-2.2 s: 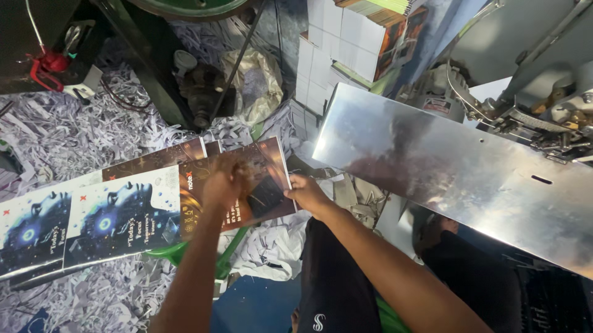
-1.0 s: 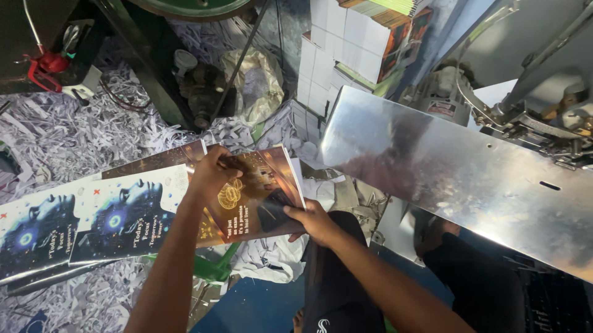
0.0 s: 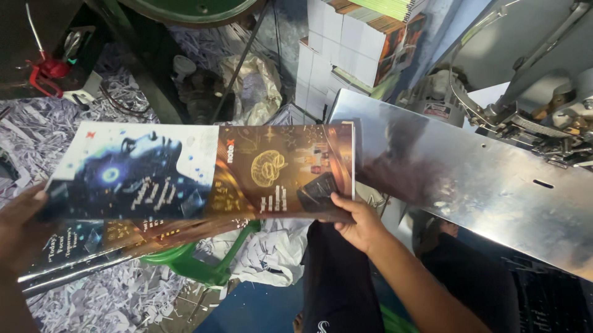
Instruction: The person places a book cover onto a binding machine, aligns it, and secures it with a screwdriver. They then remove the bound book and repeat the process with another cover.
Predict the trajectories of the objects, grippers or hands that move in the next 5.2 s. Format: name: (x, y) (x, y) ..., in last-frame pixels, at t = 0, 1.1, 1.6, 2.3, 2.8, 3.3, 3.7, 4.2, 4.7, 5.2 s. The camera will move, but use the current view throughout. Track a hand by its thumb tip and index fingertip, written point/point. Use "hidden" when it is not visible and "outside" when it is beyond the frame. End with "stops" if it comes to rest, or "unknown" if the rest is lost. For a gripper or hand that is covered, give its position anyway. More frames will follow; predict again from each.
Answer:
long blue and brown notebook: (213, 172) (203, 155) (210, 116) (307, 114) (339, 138) (374, 155) (396, 163) (407, 166) (406, 166) (423, 175)
left hand: (46, 199)/(61, 183) (20, 123)/(9, 104) (52, 61)/(40, 44) (196, 29)/(199, 16) (250, 65)/(254, 55) (284, 84)/(288, 74) (304, 91)/(309, 82) (312, 94)/(317, 85) (311, 95)/(316, 86) (327, 101)/(323, 88)
right hand: (337, 196)/(330, 194) (381, 149)/(368, 151) (409, 167)/(405, 169) (447, 148)/(441, 148) (465, 157)/(471, 162) (506, 176)/(515, 186) (536, 184)/(546, 199) (545, 192)/(573, 169) (549, 194)/(577, 170) (566, 201)/(592, 183)

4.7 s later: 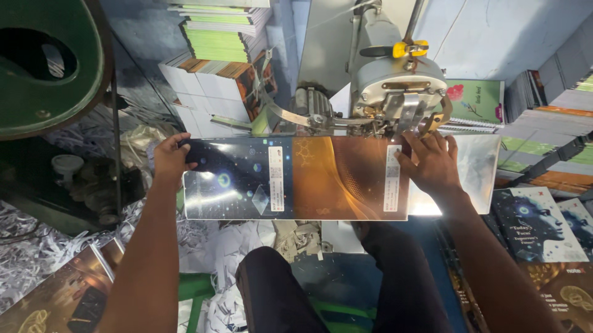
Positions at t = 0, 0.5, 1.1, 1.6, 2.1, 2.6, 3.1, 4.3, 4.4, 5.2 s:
long blue and brown notebook: (293, 178) (309, 179) (332, 178) (337, 179) (358, 179) (366, 179) (389, 180) (418, 179) (423, 180) (442, 181)
left hand: (189, 146)/(190, 136) (204, 146)/(194, 137) (224, 149)/(220, 138) (228, 149)/(220, 138) (249, 149)/(241, 143) (255, 149)/(250, 137) (270, 160)/(276, 151) (305, 168)/(311, 154) (310, 167)/(317, 153) (328, 166)/(334, 154)
right hand: (398, 158)/(407, 132) (414, 158)/(425, 136) (437, 155)/(447, 130) (443, 157)/(454, 131) (465, 155)/(477, 133) (475, 155)/(488, 131) (397, 158)/(402, 137) (399, 160)/(406, 136) (404, 160)/(410, 135) (399, 161)/(411, 134)

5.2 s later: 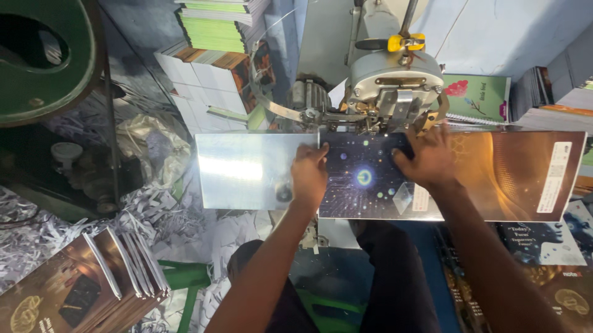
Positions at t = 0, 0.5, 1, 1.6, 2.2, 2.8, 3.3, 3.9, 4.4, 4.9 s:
long blue and brown notebook: (437, 176) (468, 175) (484, 177) (486, 174) (481, 176) (526, 196) (581, 238) outside (545, 275) (549, 262)
left hand: (322, 158)/(328, 146) (345, 158)/(353, 145) (358, 158)/(365, 146) (361, 161)/(367, 145) (363, 163)/(370, 146) (360, 162)/(368, 146) (361, 164)/(367, 148) (362, 166)/(366, 148) stops
right hand: (395, 154)/(409, 126) (401, 154)/(410, 130) (415, 155)/(427, 136) (432, 160)/(432, 129) (485, 168)/(466, 130) (540, 177)/(542, 163) outside outside (554, 251)/(584, 234) (591, 207)/outside

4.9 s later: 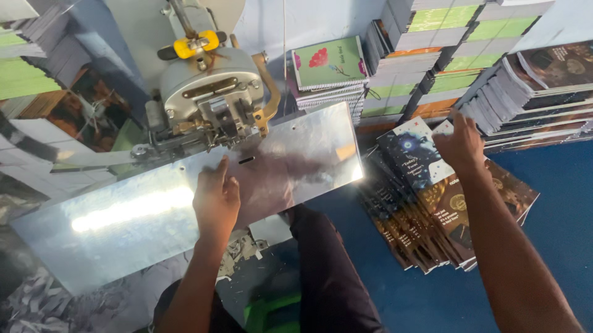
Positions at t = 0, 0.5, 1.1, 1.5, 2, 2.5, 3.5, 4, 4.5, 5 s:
left hand: (232, 180)/(226, 158) (230, 182)/(225, 168) (210, 205)/(202, 201) (164, 236)/(159, 235) (87, 298)/(84, 291) outside outside outside outside outside
right hand: (437, 136)/(454, 110) (390, 98)/(407, 62) (274, 151)/(271, 125) (243, 171)/(252, 168) (178, 210)/(160, 187) (132, 208)/(103, 177) (126, 208)/(103, 177) (106, 218)/(92, 196) outside outside/(56, 332)

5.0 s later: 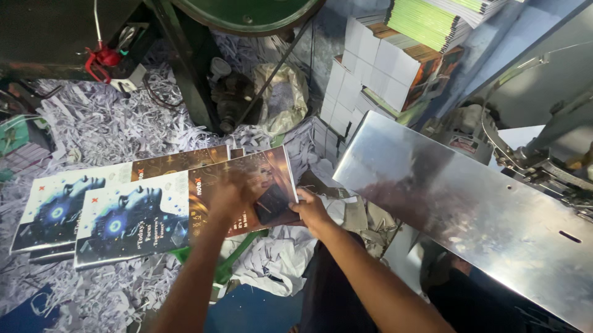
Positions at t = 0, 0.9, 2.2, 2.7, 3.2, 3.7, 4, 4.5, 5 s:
long blue and brown notebook: (189, 208) (187, 215) (270, 197) (317, 148) (319, 153) (316, 150) (305, 127) (350, 106) (382, 145)
left hand: (255, 190)/(250, 175) (239, 182)/(221, 162) (142, 152)/(124, 155) (119, 128)/(124, 107) (136, 95)/(133, 77) (144, 77)/(138, 60) (138, 49)/(130, 28) (220, 22)/(220, 7) (278, 70)/(280, 60)
right hand: (290, 205)/(287, 194) (289, 210)/(291, 191) (395, 229)/(385, 231) (429, 200)/(420, 202) (464, 186)/(434, 181) (469, 201)/(451, 198) (463, 203)/(448, 196) (468, 182)/(457, 181) (498, 196)/(487, 207)

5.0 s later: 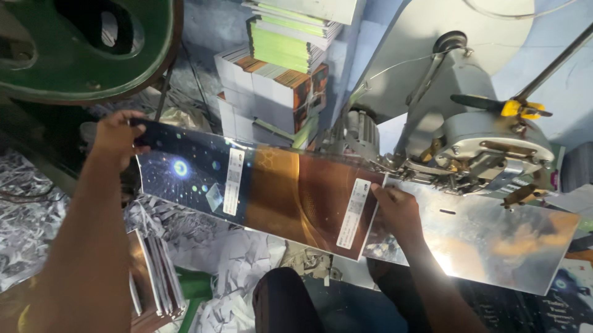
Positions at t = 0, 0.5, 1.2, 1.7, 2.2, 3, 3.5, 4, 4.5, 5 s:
long blue and brown notebook: (250, 187) (277, 197) (321, 206) (331, 209) (338, 210) (370, 218) (382, 222) (400, 226) (413, 230) (416, 232)
left hand: (144, 128)/(142, 116) (175, 145)/(175, 134) (222, 154)/(221, 143) (232, 155)/(231, 145) (236, 155)/(236, 145) (267, 164)/(266, 151) (278, 167)/(277, 153) (295, 171)/(293, 158) (307, 173)/(304, 160) (305, 190)/(307, 180)
right hand: (376, 187)/(374, 197) (399, 193)/(397, 205) (448, 202)/(448, 218) (459, 210)/(466, 192) (468, 213)/(475, 190) (502, 219)/(509, 196) (516, 222)/(521, 200) (532, 223)/(540, 204) (553, 230)/(557, 208) (509, 221)/(523, 202)

